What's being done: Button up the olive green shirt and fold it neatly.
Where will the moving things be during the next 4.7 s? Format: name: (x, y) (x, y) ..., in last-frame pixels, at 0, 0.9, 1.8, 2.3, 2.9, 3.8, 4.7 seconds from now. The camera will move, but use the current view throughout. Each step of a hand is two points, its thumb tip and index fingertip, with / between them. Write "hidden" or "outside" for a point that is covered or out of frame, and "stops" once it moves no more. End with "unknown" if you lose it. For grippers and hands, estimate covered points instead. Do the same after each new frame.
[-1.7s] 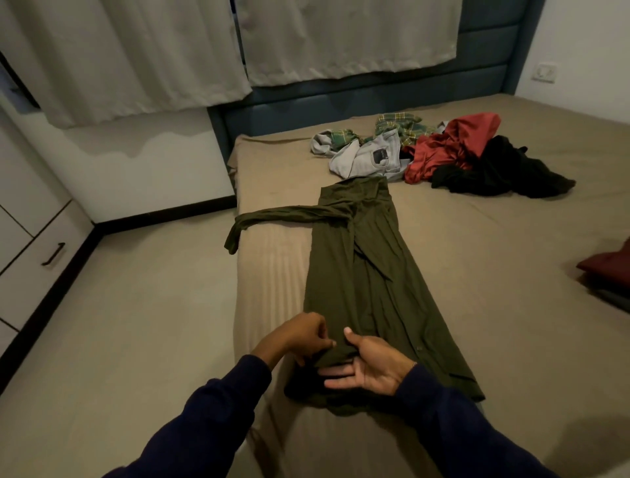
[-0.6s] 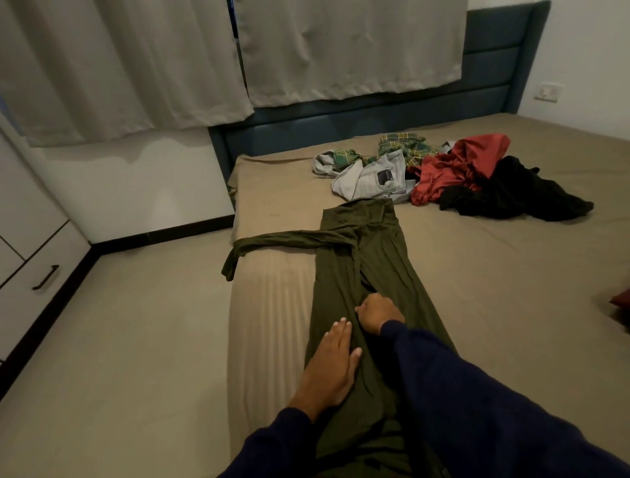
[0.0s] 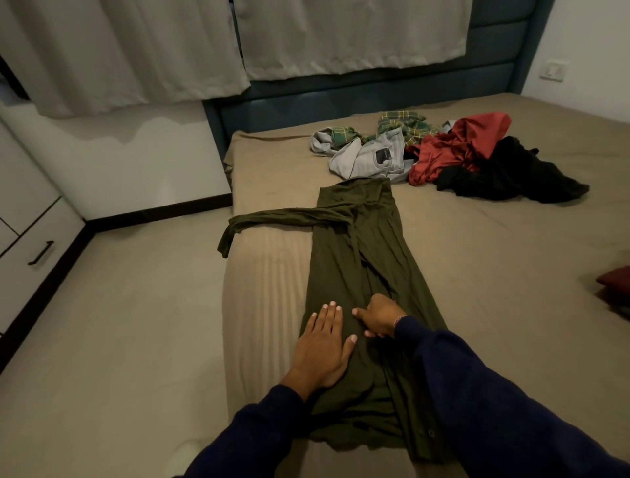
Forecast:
olive green button-up shirt: (366, 291) (359, 240) (347, 213) (359, 245) (384, 282) (365, 286) (365, 289)
left hand: (355, 335)/(339, 306) (271, 239)/(266, 237) (245, 128)/(243, 124) (385, 98)/(396, 89) (363, 229)/(370, 246) (357, 282)/(363, 288) (347, 332)/(342, 310)
right hand: (352, 310)/(363, 320) (298, 239)/(305, 225) (276, 178)/(292, 179) (399, 99)/(412, 89) (425, 236)/(418, 229) (370, 305)/(375, 309) (352, 332)/(358, 308)

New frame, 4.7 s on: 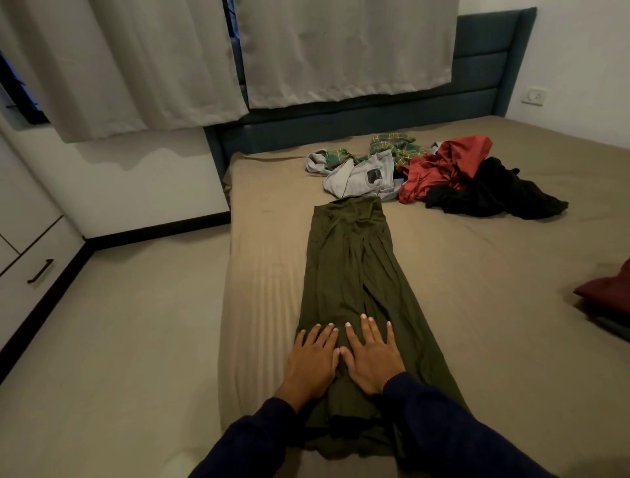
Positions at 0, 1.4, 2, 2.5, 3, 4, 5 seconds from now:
olive green button-up shirt: (356, 306) (373, 340) (364, 276) (358, 274) (364, 297) (369, 289) (353, 260)
left hand: (339, 348)/(335, 327) (353, 408)/(352, 406) (293, 246)/(322, 262) (331, 296)/(317, 301) (329, 327)/(313, 321) (326, 314)/(311, 294) (351, 257)/(350, 239)
right hand: (343, 347)/(350, 324) (434, 406)/(424, 410) (427, 226)/(411, 243) (394, 299)/(409, 305) (410, 330)/(417, 329) (439, 297)/(437, 282) (354, 251)/(366, 240)

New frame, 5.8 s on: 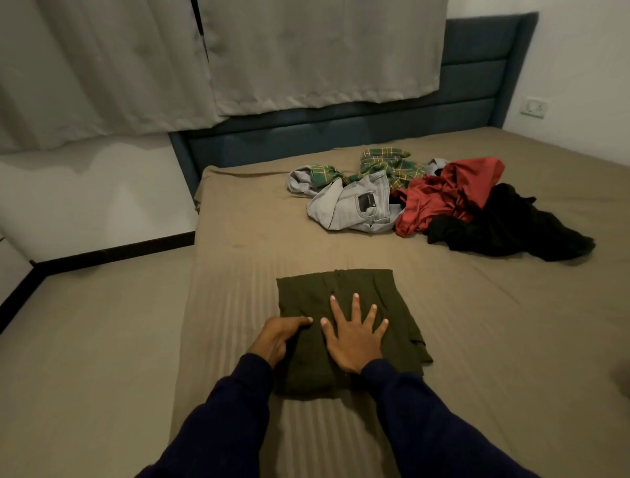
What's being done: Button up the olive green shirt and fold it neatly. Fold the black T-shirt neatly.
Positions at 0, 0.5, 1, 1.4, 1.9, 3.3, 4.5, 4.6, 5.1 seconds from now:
olive green button-up shirt: (348, 327) (465, 323) outside (484, 471) hidden hidden hidden hidden hidden
black collared T-shirt: (510, 227) (510, 227) (510, 227) (510, 227) (510, 227) (510, 227) (502, 371) (493, 388) (472, 429)
left hand: (316, 321)/(305, 325) (493, 288)/(460, 274) (419, 389)/(417, 376) (387, 378)/(373, 374) outside (468, 296)/(463, 260) (418, 360)/(414, 345) (386, 332)/(390, 319) (285, 292)/(283, 284)

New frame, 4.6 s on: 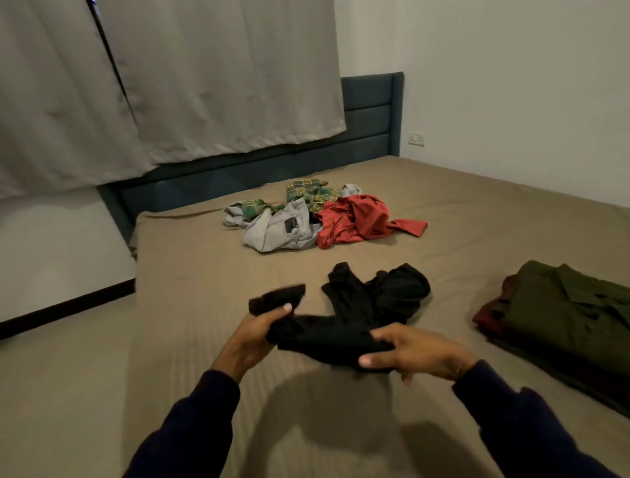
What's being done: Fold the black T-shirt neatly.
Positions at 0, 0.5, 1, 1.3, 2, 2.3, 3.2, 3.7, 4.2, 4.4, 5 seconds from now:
black collared T-shirt: (349, 320) (330, 337) (317, 255) (304, 233) (401, 381) (388, 366) (300, 207) (333, 334) (330, 448) (326, 466) (329, 477)
left hand: (293, 310)/(296, 302) (210, 291)/(209, 288) (170, 139)/(162, 145) outside (395, 368)/(386, 296) (389, 310)/(380, 322) outside (208, 287)/(245, 299) outside outside outside
right hand: (356, 360)/(356, 360) (369, 280)/(357, 299) (433, 98)/(406, 106) outside (451, 213)/(430, 222) (523, 199)/(513, 220) (405, 29)/(428, 18) (418, 323)/(418, 321) outside/(414, 476) outside/(355, 410) (385, 372)/(382, 362)

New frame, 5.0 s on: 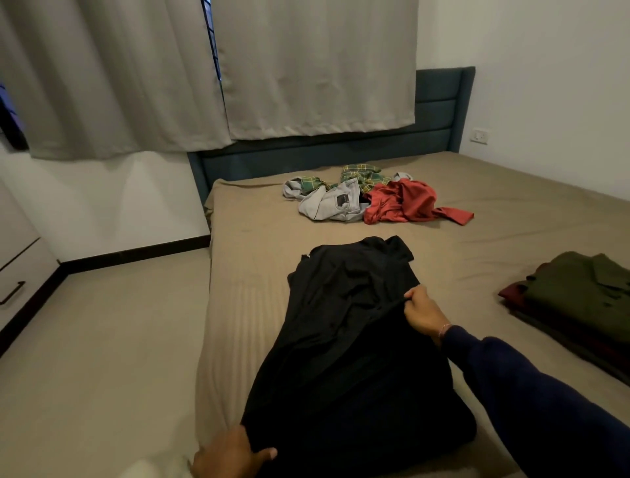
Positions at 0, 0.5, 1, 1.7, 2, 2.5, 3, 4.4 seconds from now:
black collared T-shirt: (354, 360) (351, 252) (351, 174) (346, 187) (341, 151) (326, 143) (338, 260) (340, 302)
left hand: (283, 439)/(247, 425) (212, 228)/(210, 226) (138, 38)/(130, 47) (202, 89)/(207, 85) (210, 65)/(214, 46) (194, 94)/(202, 83) (211, 298)/(218, 288) (213, 356)/(218, 362)
right hand: (410, 306)/(408, 300) (470, 214)/(465, 216) (536, 85)/(550, 86) (499, 91)/(497, 89) (463, 61)/(457, 49) (474, 103)/(466, 102) (467, 286)/(456, 278) (479, 351)/(486, 348)

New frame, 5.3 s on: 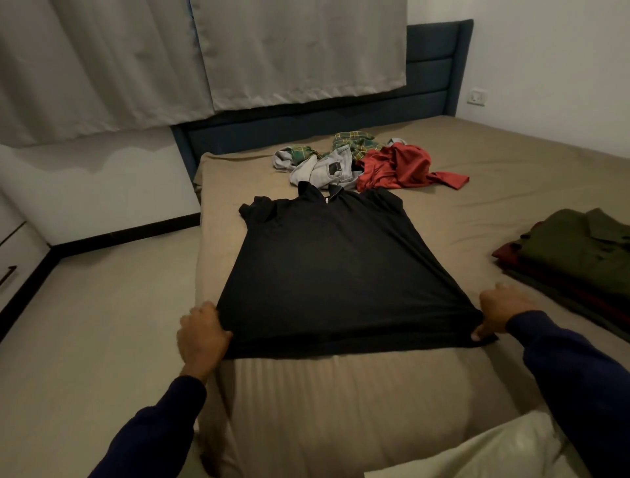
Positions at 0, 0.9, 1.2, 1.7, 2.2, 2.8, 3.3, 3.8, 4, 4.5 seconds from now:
black collared T-shirt: (337, 273) (335, 269) (334, 269) (333, 269) (329, 272) (325, 279) (328, 276) (330, 277) (330, 280) (325, 250)
left hand: (231, 333)/(215, 320) (336, 340)/(334, 340) (339, 354)/(338, 333) (328, 379)/(331, 366) (306, 368)/(305, 356) (410, 331)/(402, 325) (456, 346)/(451, 314) (455, 352)/(452, 322) (452, 338)/(446, 317) (388, 227)/(387, 221)
right hand: (473, 338)/(487, 312) (368, 343)/(360, 330) (362, 359)/(355, 336) (377, 346)/(372, 330) (423, 334)/(417, 309) (468, 312)/(490, 324) (478, 339)/(503, 343) (482, 335)/(500, 338) (467, 324)/(489, 324) (398, 221)/(410, 215)

